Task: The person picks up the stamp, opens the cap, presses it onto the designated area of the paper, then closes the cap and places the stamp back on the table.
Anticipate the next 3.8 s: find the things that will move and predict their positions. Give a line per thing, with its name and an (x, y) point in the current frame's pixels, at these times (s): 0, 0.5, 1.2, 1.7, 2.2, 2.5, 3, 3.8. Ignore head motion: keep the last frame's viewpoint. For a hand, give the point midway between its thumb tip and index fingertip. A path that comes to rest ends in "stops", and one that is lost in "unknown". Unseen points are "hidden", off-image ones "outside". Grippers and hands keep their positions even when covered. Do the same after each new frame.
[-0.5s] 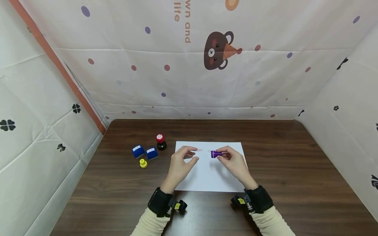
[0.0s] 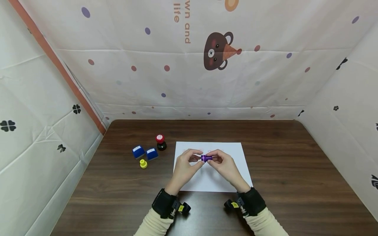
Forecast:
purple stamp: (207, 158) (207, 158) (207, 162) (214, 160) (229, 150) (231, 149) stops
purple stamp cap: (202, 158) (201, 158) (201, 162) (191, 159) (185, 158) (184, 158) stops
left hand: (204, 159) (204, 160) (203, 164) (194, 162) (188, 160) (186, 160) (184, 159) (183, 159)
right hand: (209, 160) (208, 160) (208, 164) (216, 162) (230, 152) (233, 150) stops

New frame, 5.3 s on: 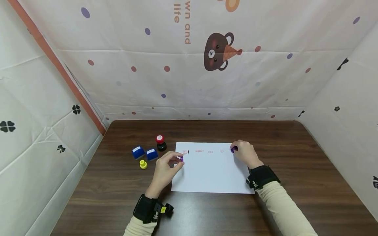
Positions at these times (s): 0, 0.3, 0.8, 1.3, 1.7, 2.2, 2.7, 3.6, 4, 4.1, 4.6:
purple stamp: (234, 149) (236, 149) (241, 143) (223, 151) (210, 156) (208, 158) (205, 159) (203, 160) (200, 163) (200, 163) hidden
purple stamp cap: (182, 159) (181, 159) (186, 159) (197, 158) (202, 158) (202, 159) (200, 159) (197, 160) (196, 164) (195, 164) hidden
left hand: (184, 161) (183, 160) (188, 161) (199, 160) (204, 159) (205, 160) (203, 160) (201, 162) (203, 164) (203, 165) unknown
right hand: (235, 150) (237, 150) (243, 144) (225, 152) (212, 157) (209, 159) (206, 159) (204, 160) (202, 161) (200, 161) unknown

